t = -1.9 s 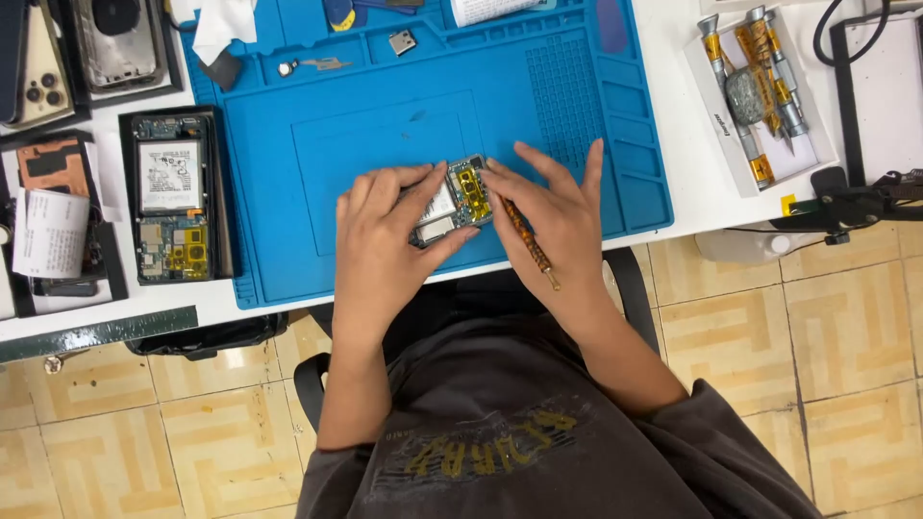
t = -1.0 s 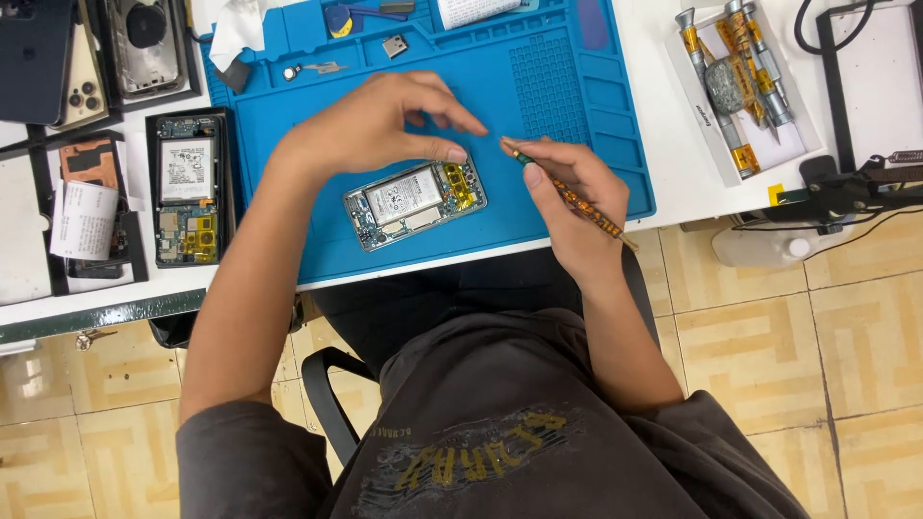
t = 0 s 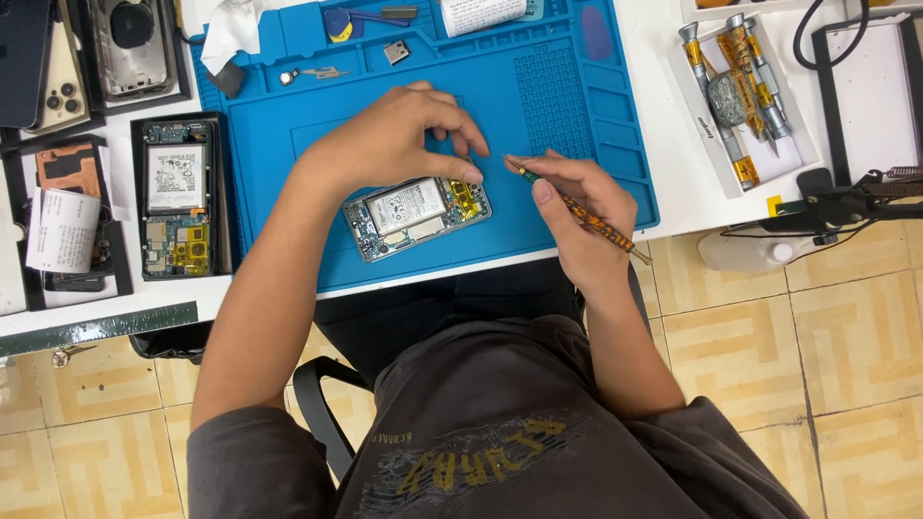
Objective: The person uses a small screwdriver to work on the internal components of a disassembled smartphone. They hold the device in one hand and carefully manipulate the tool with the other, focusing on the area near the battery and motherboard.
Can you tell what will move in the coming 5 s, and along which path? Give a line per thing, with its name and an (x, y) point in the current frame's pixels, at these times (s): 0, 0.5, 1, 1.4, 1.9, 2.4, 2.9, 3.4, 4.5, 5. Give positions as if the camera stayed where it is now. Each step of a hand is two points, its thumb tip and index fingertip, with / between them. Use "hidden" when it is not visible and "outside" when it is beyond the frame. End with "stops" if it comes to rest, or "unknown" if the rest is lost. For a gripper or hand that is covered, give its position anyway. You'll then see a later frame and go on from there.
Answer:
thin screwdriver wrapped in orange tape: (580, 212) (576, 217) (580, 217) (563, 217) (557, 219) (516, 236) (502, 238) (510, 234) (510, 229) (515, 236)
left hand: (479, 185)/(486, 160) (485, 176)/(484, 158) (475, 169)/(469, 159) (473, 134)/(459, 138) (473, 181)/(471, 174) (478, 158)/(466, 156) (426, 101)/(411, 127) (449, 130)/(417, 154) (449, 128)/(419, 153) (447, 127)/(424, 152)
right hand: (533, 183)/(527, 166) (530, 183)/(517, 173) (533, 183)/(519, 174) (518, 190)/(515, 174) (515, 188)/(513, 174) (477, 205)/(470, 187) (475, 202)/(463, 184) (482, 198)/(473, 175) (482, 196)/(475, 169) (484, 203)/(475, 177)

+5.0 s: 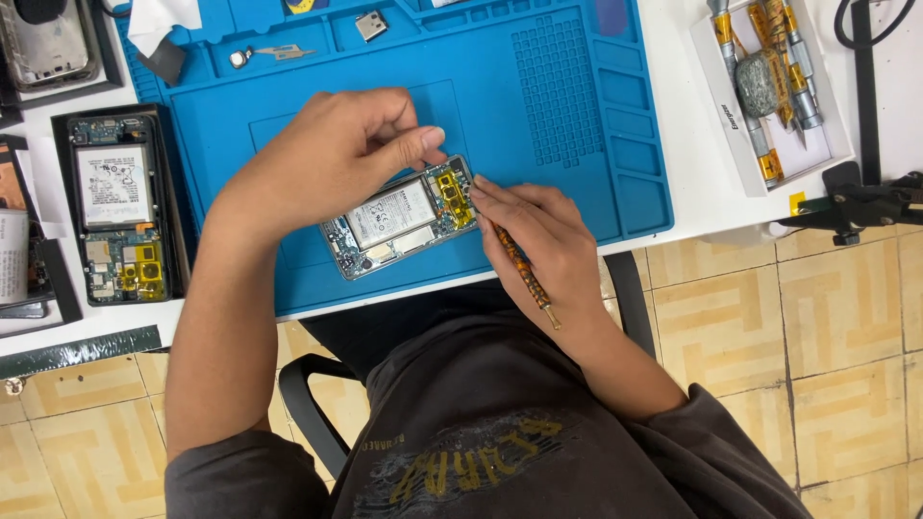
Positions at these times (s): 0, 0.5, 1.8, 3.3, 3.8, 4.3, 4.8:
left hand: (437, 137)/(410, 165) (439, 137)/(408, 165) (456, 164)/(430, 148) (453, 164)/(422, 156) (455, 162)/(420, 154) (455, 165)/(420, 155) (456, 169)/(425, 159)

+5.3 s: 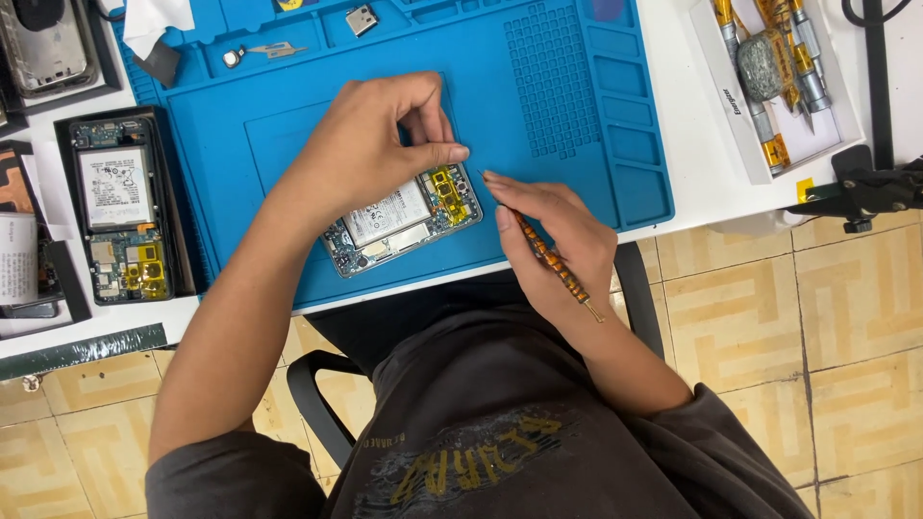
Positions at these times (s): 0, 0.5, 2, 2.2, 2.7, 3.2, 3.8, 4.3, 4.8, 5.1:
thin screwdriver wrapped in orange tape: (545, 252) (511, 253) (504, 246) (499, 241) (515, 230) (550, 227) (570, 226) (603, 225) (666, 149) (527, 144)
left hand: (471, 155)/(432, 151) (454, 144)/(415, 140) (441, 152)/(406, 145) (440, 152)/(403, 141) (437, 148)/(401, 141) (444, 133)/(422, 132) (473, 165)/(466, 160) (433, 75)/(418, 84) outside (360, 298)/(278, 245)
right hand: (498, 211)/(490, 190) (470, 211)/(462, 188) (468, 208)/(455, 185) (466, 207)/(452, 181) (468, 201)/(454, 171) (491, 192)/(484, 165) (516, 191)/(508, 170) (592, 186)/(552, 180) (610, 140)/(586, 122) (494, 160)/(490, 130)

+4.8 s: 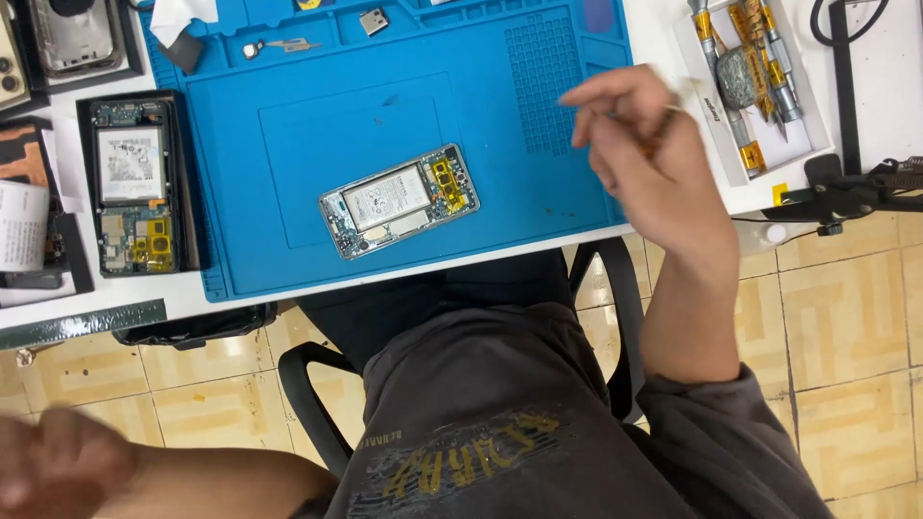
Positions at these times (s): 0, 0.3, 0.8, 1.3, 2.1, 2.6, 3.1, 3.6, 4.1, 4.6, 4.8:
opened smartphone with silver frame and exposed battery: (399, 202) (399, 202) (379, 225) (413, 188) (356, 459) (391, 433) (400, 427) (401, 403) (319, 386) (337, 387) (330, 386)
thin screwdriver wrapped in orange tape: (642, 133) (517, 132) (620, 194) outside (533, 333) (522, 325) (502, 332) (491, 302) (513, 299) (512, 316) (509, 314)
left hand: (6, 505)/(4, 483) (355, 269)/(280, 209) (364, 284)/(296, 231) (420, 242)/(355, 138) outside outside outside outside outside/(139, 468) outside/(166, 485) outside/(157, 482)
right hand: (592, 123)/(571, 108) (487, 146)/(484, 117) (549, 182)/(564, 176) outside (434, 325)/(420, 312) (430, 313)/(426, 316) (427, 315)/(418, 317) (433, 281)/(429, 294) (452, 307)/(432, 258) (441, 311)/(426, 280) (442, 308)/(422, 280)

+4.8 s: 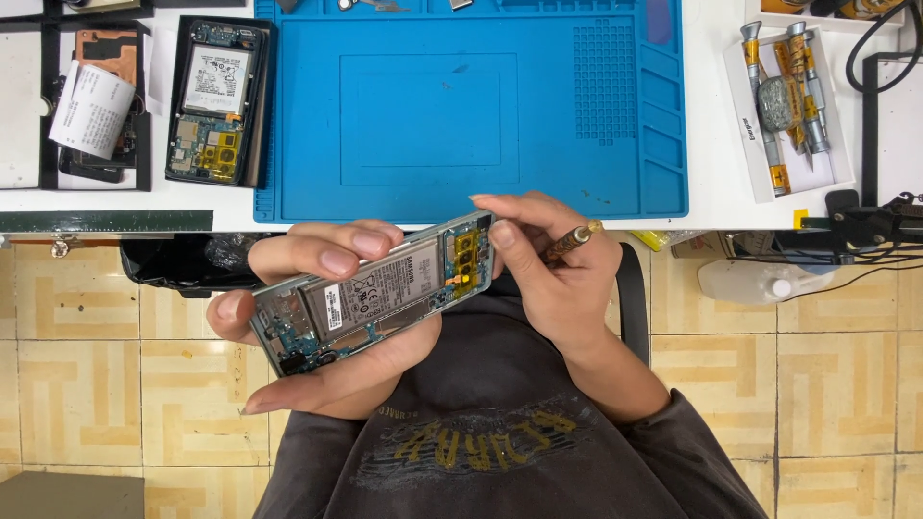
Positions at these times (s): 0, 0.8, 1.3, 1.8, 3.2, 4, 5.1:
opened smartphone with silver frame and exposed battery: (382, 288) (396, 297) (383, 290) (394, 283) (390, 244) (414, 212) (450, 138)
thin screwdriver wrapped in orange tape: (562, 245) (563, 236) (569, 244) (571, 227) (666, 212) (655, 231) (601, 213)
left hand: (256, 409)/(244, 302) (280, 429)/(265, 324) (260, 405)/(247, 303) (267, 395)/(265, 298) (250, 292)/(267, 195) (283, 246)/(309, 149) (380, 90)/(403, 87)
right hand: (502, 230)/(486, 205) (502, 217)/(486, 204) (501, 230)/(489, 204) (525, 215)/(489, 201) (646, 179)/(622, 208) (614, 199)/(579, 178) (543, 188)/(552, 166)

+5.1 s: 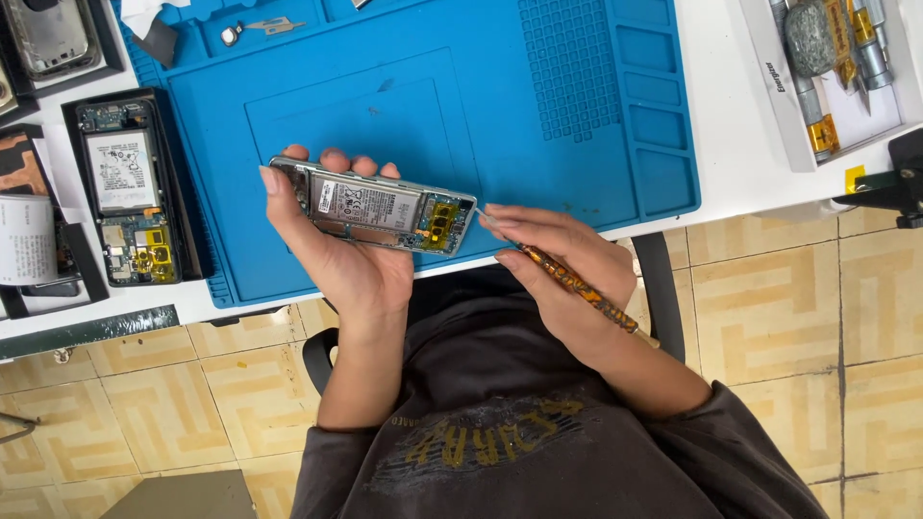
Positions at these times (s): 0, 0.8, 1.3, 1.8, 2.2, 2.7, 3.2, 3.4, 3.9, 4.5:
opened smartphone with silver frame and exposed battery: (375, 206) (361, 218) (360, 220) (373, 216) (367, 217) (354, 222) (351, 231) (350, 231) (353, 229) (357, 229)
thin screwdriver wrapped in orange tape: (568, 278) (558, 280) (559, 283) (582, 287) (554, 302) (537, 310) (553, 306) (548, 318) (559, 300) (567, 292)
left hand: (267, 185)/(301, 162) (258, 202)/(288, 178) (258, 200)/(289, 175) (268, 185)/(310, 171) (258, 193)/(298, 175) (247, 210)/(283, 189) (240, 214)/(277, 194) (237, 216)/(277, 196) (241, 211)/(284, 190) (244, 206)/(293, 189)
right hand: (494, 254)/(498, 228) (494, 242)/(482, 226) (485, 244)/(477, 229) (511, 261)/(499, 236) (486, 253)/(480, 237) (470, 251)/(470, 235) (468, 260)/(462, 247) (461, 260)/(457, 247) (478, 252)/(465, 238) (473, 264)/(464, 250)

